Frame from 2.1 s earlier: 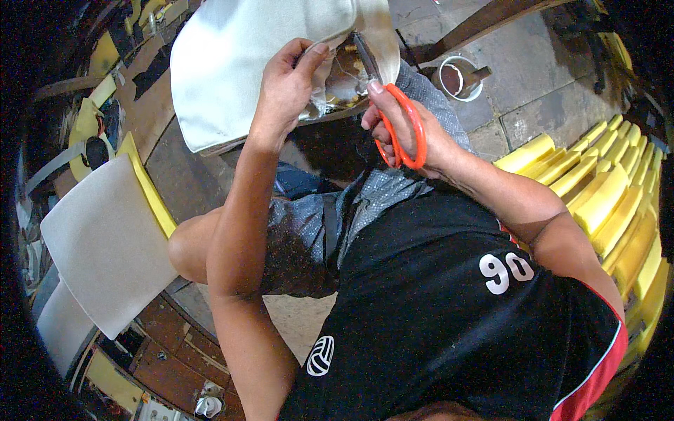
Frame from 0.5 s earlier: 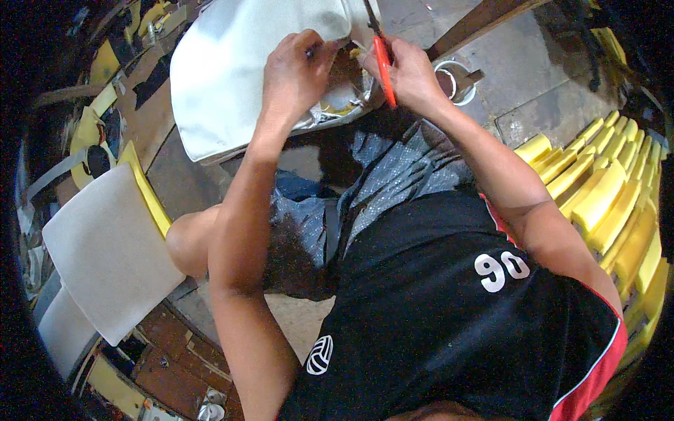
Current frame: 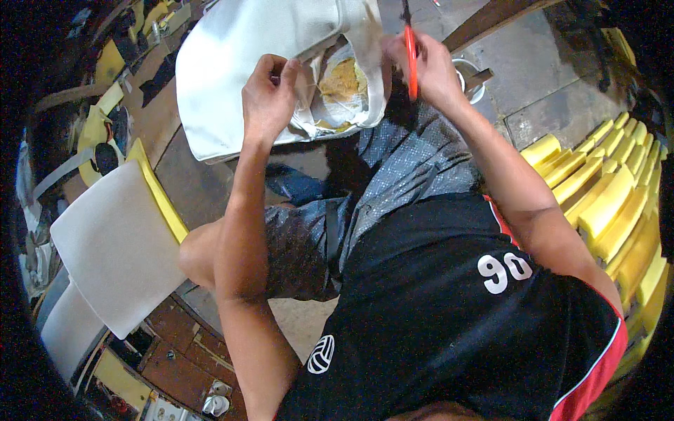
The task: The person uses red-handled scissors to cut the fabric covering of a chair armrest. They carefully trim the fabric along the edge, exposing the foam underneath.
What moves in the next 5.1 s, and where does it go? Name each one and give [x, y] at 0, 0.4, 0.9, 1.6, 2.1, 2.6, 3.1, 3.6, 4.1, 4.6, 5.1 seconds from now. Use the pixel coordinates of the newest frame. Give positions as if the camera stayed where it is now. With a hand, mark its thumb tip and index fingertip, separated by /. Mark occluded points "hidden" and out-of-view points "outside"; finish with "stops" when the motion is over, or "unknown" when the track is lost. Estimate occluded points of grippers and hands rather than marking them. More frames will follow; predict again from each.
red-handled scissors: [410, 42] outside [343, 15] [387, 115] [372, 119] [366, 116] [372, 107] [364, 112] stops
white fabric-covered chair armrest: [272, 63] [262, 72] [261, 95] [261, 96] [257, 98] [258, 98] [254, 98] [256, 99] [256, 99] [253, 98] [250, 95]
left hand: [300, 64]/[289, 68] [328, 73]/[325, 85] [326, 109]/[322, 117] [310, 75]/[310, 82] [313, 77]/[316, 84] [315, 78]/[318, 84] [303, 75]/[307, 81] [307, 75]/[309, 83] [308, 77]/[310, 83] [301, 75]/[303, 82] [290, 75]/[294, 81]
right hand: [389, 42]/[397, 39] outside/[354, 2] [326, 28]/[334, 29] [386, 106]/[373, 144] [368, 110]/[363, 150] [362, 106]/[359, 150] [371, 95]/[362, 140] [360, 99]/[354, 148] stops

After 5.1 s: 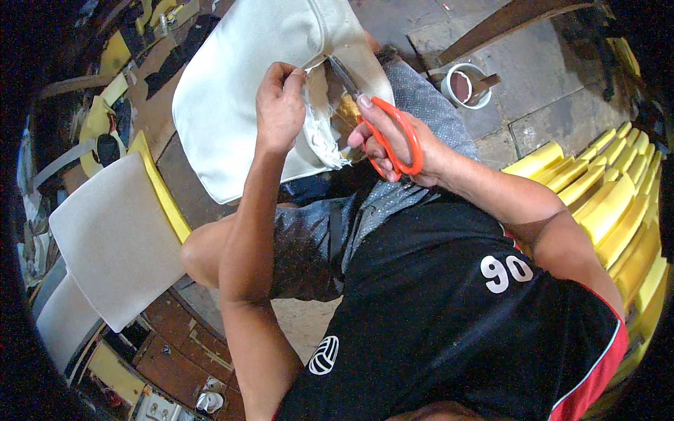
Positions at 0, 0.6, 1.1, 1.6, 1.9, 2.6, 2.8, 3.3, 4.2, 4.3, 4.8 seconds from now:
red-handled scissors: [370, 111] [365, 106] [369, 109] [362, 103] [358, 101] [367, 97] [361, 96] [357, 97] stops
left hand: [299, 71]/[303, 77] [305, 73]/[307, 79] [286, 68]/[288, 73] [295, 70]/[296, 76] [299, 72]/[299, 78] [311, 58]/[304, 60] [297, 52]/[296, 58] [305, 54]/[301, 60] [295, 54]/[293, 60] stops
right hand: [365, 99]/[360, 146] [359, 92]/[353, 140] [361, 96]/[365, 143] [357, 87]/[349, 137] [354, 83]/[344, 135] [360, 79]/[353, 128] [355, 82]/[349, 129] [349, 79]/[344, 127] [350, 82]/[342, 132] [350, 82]/[342, 131] [344, 83]/[343, 129]

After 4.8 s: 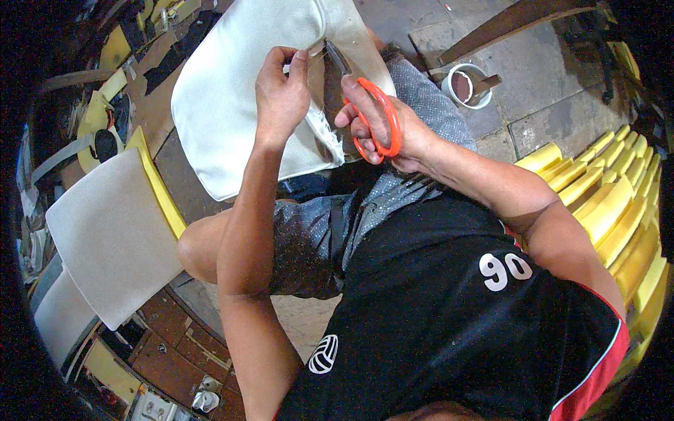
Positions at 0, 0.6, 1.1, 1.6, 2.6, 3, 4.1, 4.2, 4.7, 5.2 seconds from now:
red-handled scissors: [356, 94] [355, 90] [354, 88] [351, 87] [348, 80] [352, 78] [345, 70] [344, 69] [340, 66] [340, 64]
left hand: [303, 52]/[299, 57] [294, 50]/[292, 56] [296, 50]/[293, 57] [299, 52]/[295, 58] [291, 52]/[290, 57] [279, 51]/[281, 58] [275, 52]/[278, 58] [276, 53]/[279, 59] [278, 52]/[277, 57] [270, 51]/[275, 59]
right hand: [348, 79]/[345, 126] [349, 74]/[343, 122] [348, 70]/[340, 121] [346, 68]/[338, 120] [344, 57]/[331, 109] [351, 56]/[335, 109] [340, 48]/[325, 99] [339, 48]/[325, 97] [335, 45]/[324, 95] [334, 41]/[320, 93]

